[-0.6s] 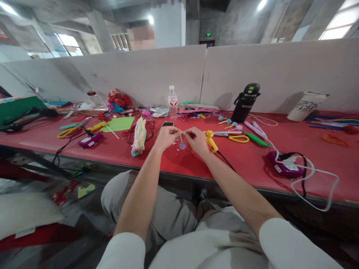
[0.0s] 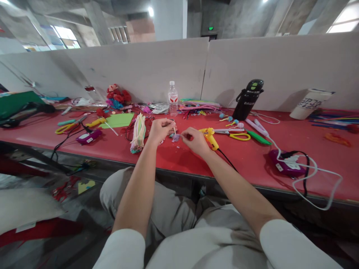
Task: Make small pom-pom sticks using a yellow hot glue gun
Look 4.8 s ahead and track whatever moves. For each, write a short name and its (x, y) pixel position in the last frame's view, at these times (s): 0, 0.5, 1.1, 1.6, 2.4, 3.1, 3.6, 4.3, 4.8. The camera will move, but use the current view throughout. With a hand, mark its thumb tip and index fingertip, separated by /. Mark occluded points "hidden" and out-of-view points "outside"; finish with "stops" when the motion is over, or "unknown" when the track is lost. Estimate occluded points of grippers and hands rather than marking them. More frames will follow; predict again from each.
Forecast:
yellow hot glue gun: (210, 135) (210, 135) (210, 135) (210, 135) (210, 135) (210, 135) (207, 134) (203, 133) (201, 136)
right hand: (182, 137)/(181, 138) (181, 138)/(179, 140) (182, 134)/(182, 136) (181, 134)/(186, 136) (180, 135)/(181, 140) (184, 134)/(184, 138) (208, 144)/(212, 149) (197, 139)/(198, 141) (196, 142)/(199, 148)

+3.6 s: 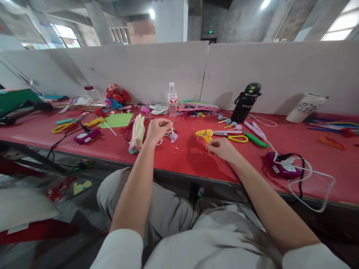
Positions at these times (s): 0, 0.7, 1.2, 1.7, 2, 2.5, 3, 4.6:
purple pom-pom stick: (174, 135) (176, 137) (177, 138) (178, 138) (178, 138) (178, 138) (173, 133) (163, 135)
left hand: (175, 123)/(173, 124) (179, 126)/(177, 127) (179, 127)/(178, 127) (180, 126)/(178, 127) (180, 127)/(178, 127) (179, 126)/(178, 127) (172, 121)/(171, 121) (167, 122)/(166, 123)
right hand: (207, 146)/(210, 151) (196, 140)/(196, 143) (194, 143)/(197, 149) (194, 143)/(199, 149) (194, 143)/(200, 150) (194, 143)/(199, 149) (198, 140)/(198, 139) (173, 133)/(174, 133)

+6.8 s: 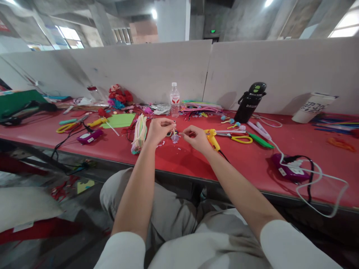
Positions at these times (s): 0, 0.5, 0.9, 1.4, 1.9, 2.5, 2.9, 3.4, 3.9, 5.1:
purple pom-pom stick: (175, 137) (176, 137) (175, 138) (176, 133) (179, 133) (180, 133) (179, 134) (180, 134) (181, 133) (178, 128)
right hand: (182, 134)/(184, 135) (181, 137)/(180, 138) (180, 138)/(178, 140) (184, 132)/(184, 133) (182, 134)/(188, 135) (182, 134)/(189, 135) (184, 132)/(189, 135) (183, 134)/(189, 135) (185, 132)/(188, 134) (186, 130)/(186, 131)

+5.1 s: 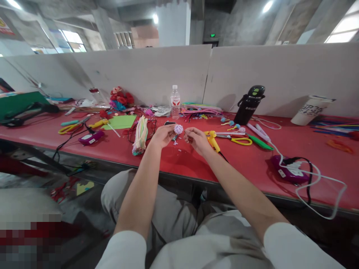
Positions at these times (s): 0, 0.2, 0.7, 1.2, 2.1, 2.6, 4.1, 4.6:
yellow hot glue gun: (212, 138) (212, 138) (212, 138) (212, 138) (212, 138) (212, 138) (206, 135) (203, 136)
right hand: (186, 132)/(186, 133) (186, 132)/(186, 133) (186, 133)/(185, 132) (182, 139)/(181, 128) (180, 139)/(179, 131) (187, 131)/(187, 129) (200, 140)/(203, 140) (196, 141)/(196, 143)

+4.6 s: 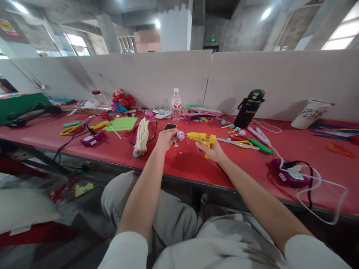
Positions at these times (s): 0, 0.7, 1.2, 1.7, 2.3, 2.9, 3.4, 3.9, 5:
purple pom-pom stick: (181, 135) (182, 136) (182, 136) (182, 136) (183, 136) (178, 134) (171, 130) (171, 128) (181, 134)
yellow hot glue gun: (204, 139) (203, 139) (203, 139) (203, 139) (204, 138) (214, 135) (217, 139) stops
left hand: (179, 131)/(177, 129) (179, 131)/(178, 130) (180, 130)/(178, 130) (180, 131)/(178, 130) (180, 131)/(179, 130) (178, 128)/(177, 127) (169, 122)/(170, 120) (170, 121)/(170, 119) (180, 129)/(179, 128)
right hand: (197, 143)/(197, 146) (197, 143)/(198, 147) (196, 143)/(193, 140) (196, 144)/(193, 139) (197, 143)/(194, 139) (208, 142)/(213, 143) (208, 155)/(212, 158) (179, 141)/(180, 141) (190, 133)/(189, 134)

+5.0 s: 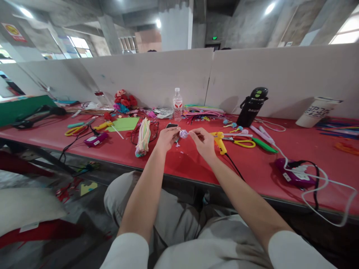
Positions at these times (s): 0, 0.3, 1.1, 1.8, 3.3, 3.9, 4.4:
purple pom-pom stick: (183, 134) (184, 134) (183, 136) (185, 136) (186, 139) (186, 137) (186, 141)
left hand: (182, 128)/(180, 128) (182, 129)/(181, 129) (182, 130)/(181, 130) (183, 129)/(181, 129) (185, 130)/(183, 131) (183, 130)/(181, 129) (185, 138)/(182, 136)
right hand: (192, 132)/(191, 134) (192, 131)/(191, 133) (189, 135)/(188, 137) (191, 135)/(191, 140) (191, 140)/(191, 142) stops

